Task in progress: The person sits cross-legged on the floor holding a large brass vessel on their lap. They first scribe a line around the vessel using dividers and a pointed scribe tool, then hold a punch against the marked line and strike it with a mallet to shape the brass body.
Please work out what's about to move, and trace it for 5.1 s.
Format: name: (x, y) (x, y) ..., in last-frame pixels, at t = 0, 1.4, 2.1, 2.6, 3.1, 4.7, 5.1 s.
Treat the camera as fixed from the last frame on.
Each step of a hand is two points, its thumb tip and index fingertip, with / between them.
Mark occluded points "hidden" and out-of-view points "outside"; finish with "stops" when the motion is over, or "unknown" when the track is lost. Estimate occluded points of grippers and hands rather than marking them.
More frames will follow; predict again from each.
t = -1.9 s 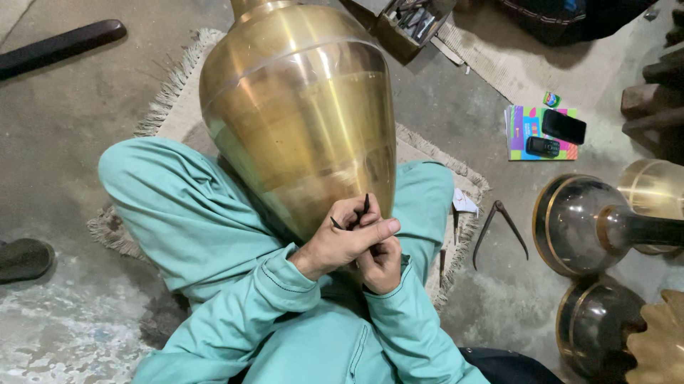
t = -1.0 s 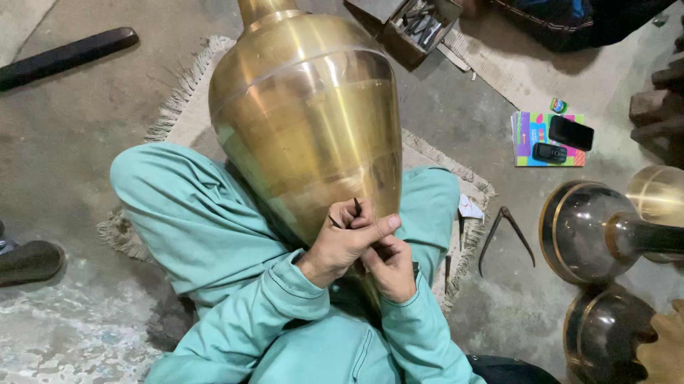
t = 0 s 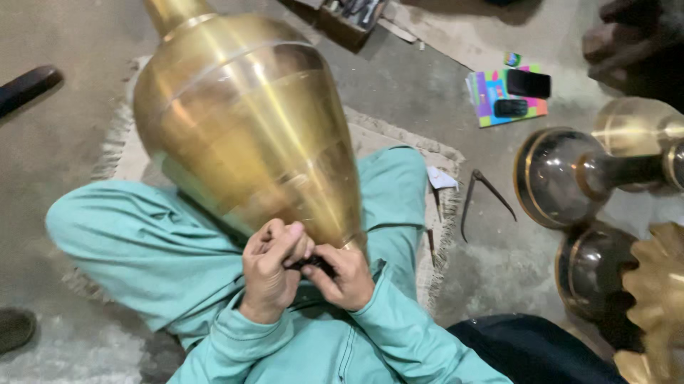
large brass vessel: (251, 123) (257, 135) (267, 128) (279, 124) (279, 119) (258, 140) (258, 140)
small black pointed dividers: (312, 261) (417, 244) (402, 281) (404, 275) (454, 249) (427, 264) (429, 264)
left hand: (294, 226)/(276, 250) (263, 195)/(250, 152) (245, 188)/(272, 105) (256, 149)/(280, 71) (276, 144)/(284, 64) (155, 172)/(122, 153) (115, 197)/(114, 196)
right hand: (307, 267)/(309, 253) (415, 252)/(409, 250) (360, 310)/(396, 278) (363, 308)/(396, 275) (407, 266)/(446, 246) (410, 270)/(425, 262) (409, 272)/(425, 252)

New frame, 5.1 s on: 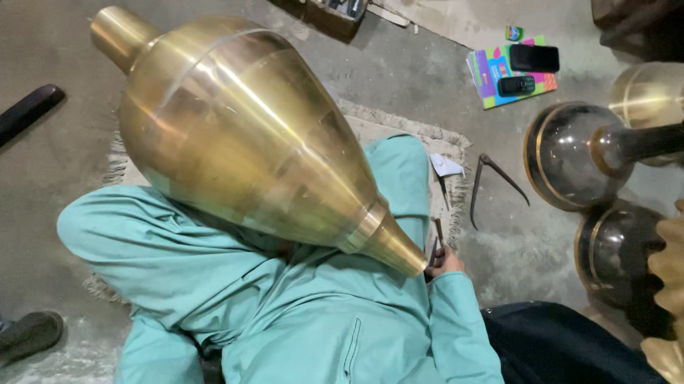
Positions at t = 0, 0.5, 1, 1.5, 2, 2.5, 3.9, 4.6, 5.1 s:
dark metal punch: (442, 190) (442, 186) hidden hidden hidden (252, 225) (200, 194) outside outside
long dark wooden mallet stick: (26, 112) (26, 112) (26, 112) (26, 112) (26, 112) (26, 112) (26, 112) outside outside
left hand: (116, 204)/(117, 204) (73, 194)/(111, 207) outside (47, 113)/(22, 84) (125, 152)/(99, 134) (258, 221)/(279, 215) (193, 188)/(176, 176) (22, 105)/outside outside
right hand: (415, 263)/(432, 242) (425, 193)/(434, 185) (416, 169)/(428, 156) (417, 168)/(429, 158) (450, 193)/(454, 172) (337, 248)/(335, 236) (440, 214)/(444, 208) (391, 166)/(385, 165) (415, 149)/(413, 144)

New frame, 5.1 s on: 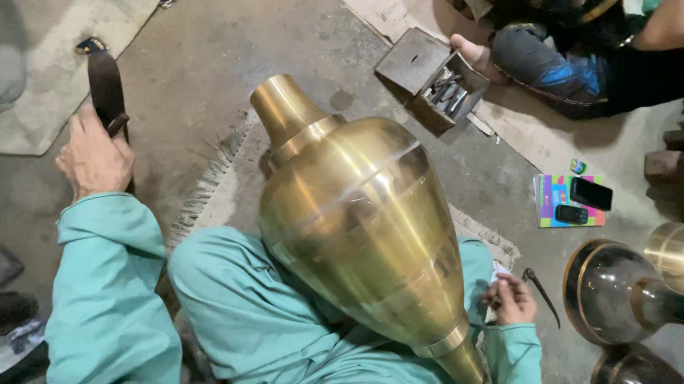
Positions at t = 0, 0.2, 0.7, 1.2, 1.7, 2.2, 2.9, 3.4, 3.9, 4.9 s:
large brass vessel: (361, 224) (361, 224) (361, 224) (358, 230) (363, 218) (381, 199) (382, 198) (382, 196) (379, 194) (393, 193)
dark metal punch: (116, 125) (84, 138) (322, 188) (247, 128) (285, 174) (345, 231) (292, 211) (312, 163) (315, 154) (362, 147)
long dark wooden mallet stick: (111, 117) (104, 114) (447, 239) (511, 347) (543, 324) (530, 228) (529, 199) (475, 189) (470, 192) (465, 159)
left hand: (122, 117)/(92, 88) (108, 119)/(82, 97) (350, 182)/(349, 169) (279, 123)/(277, 117) (308, 172)/(293, 155) (369, 226)/(341, 205) (308, 217)/(301, 198) (316, 166)/(309, 142) (324, 170)/(318, 142) (355, 172)/(360, 137)
right hand: (497, 268)/(494, 262) (500, 268)/(510, 255) (422, 329)/(425, 287) (466, 367)/(479, 350) (502, 323)/(514, 317) (502, 214)/(499, 216) (503, 213)/(518, 208) (472, 241)/(471, 219) (467, 242)/(467, 211) (487, 205)/(499, 166)

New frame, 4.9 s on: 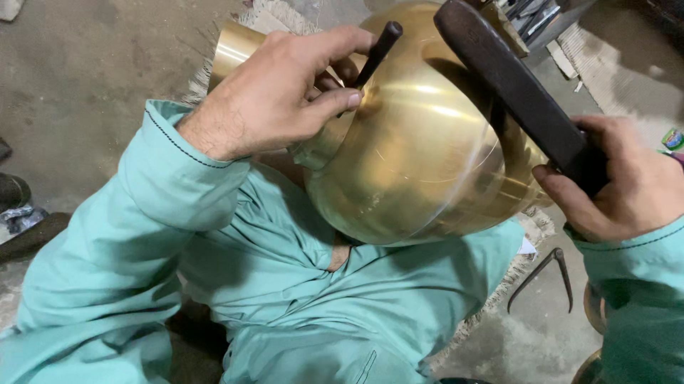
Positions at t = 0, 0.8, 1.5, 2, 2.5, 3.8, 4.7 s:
dark metal punch: (375, 59) (379, 58) (368, 52) (357, 65) (353, 66) (346, 74) hidden
long dark wooden mallet stick: (529, 101) (530, 71) (534, 46) (480, 24) (486, 58) (466, 54) (397, 99)
left hand: (358, 96)/(375, 41) (358, 96)/(374, 48) (354, 94)/(362, 46) (348, 101)/(353, 50) (341, 109)/(346, 62) (333, 109)/(337, 62) (321, 123)/(306, 98)
right hand: (538, 173)/(577, 121) (543, 124)/(579, 42) (528, 108)/(545, 27) (516, 111)/(535, 9) (517, 121)/(529, 24) (504, 98)/outside (504, 128)/(411, 47)

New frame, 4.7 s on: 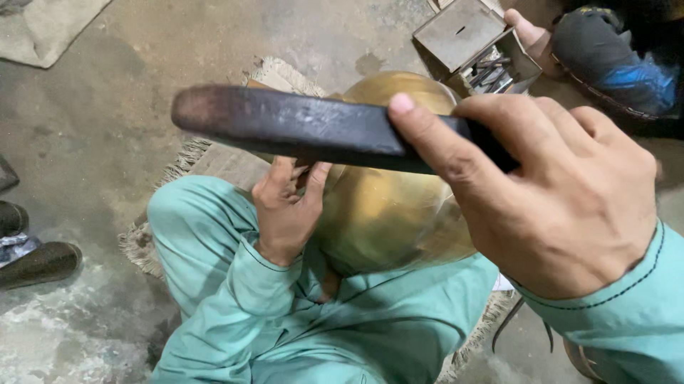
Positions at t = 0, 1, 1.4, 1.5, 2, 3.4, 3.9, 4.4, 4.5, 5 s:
dark metal punch: hidden hidden hidden hidden hidden (333, 114) (359, 106) (375, 101) (379, 108) (382, 124)
long dark wooden mallet stick: (390, 139) (415, 141) (418, 176) (428, 177) (435, 180) (456, 82) (467, 90) (498, 101) (473, 121) (498, 137)
left hand: (323, 160)/(312, 140) (324, 159)/(310, 148) (323, 170)/(314, 156) (324, 172)/(320, 159) (333, 178)/(315, 164) (339, 135)/(335, 112) (353, 133)/(354, 103) (363, 132)/(372, 104) (364, 136)/(375, 107) (361, 151)/(374, 127)
right hand: (465, 161)/(401, 105) (446, 166)/(367, 106) (413, 193)/(324, 140) (413, 192)/(325, 148) (432, 223)/(387, 167) (484, 129)/(443, 63) (483, 135)/(483, 61) (494, 149)/(501, 81) (491, 163)/(499, 97) (496, 199)/(518, 136)

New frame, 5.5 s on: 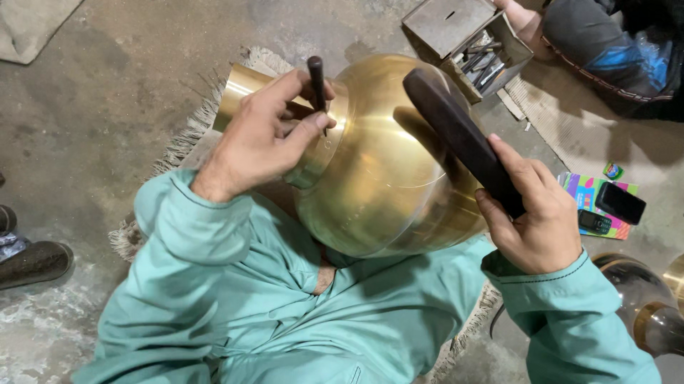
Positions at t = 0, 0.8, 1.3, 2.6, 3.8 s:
dark metal punch: (318, 91) (340, 92) (330, 108) hidden (353, 87)
long dark wooden mallet stick: (473, 149) (467, 78) (439, 89) (416, 153) (469, 123)
left hand: (328, 118)/(332, 91) (335, 120)/(340, 66) (326, 133)/(318, 94) (313, 143)/(305, 129) (344, 121)/(351, 72)
right hand: (482, 195)/(496, 137) (490, 125)/(494, 55) (484, 127)/(469, 57) (438, 172)/(365, 127) (480, 169)/(485, 107)

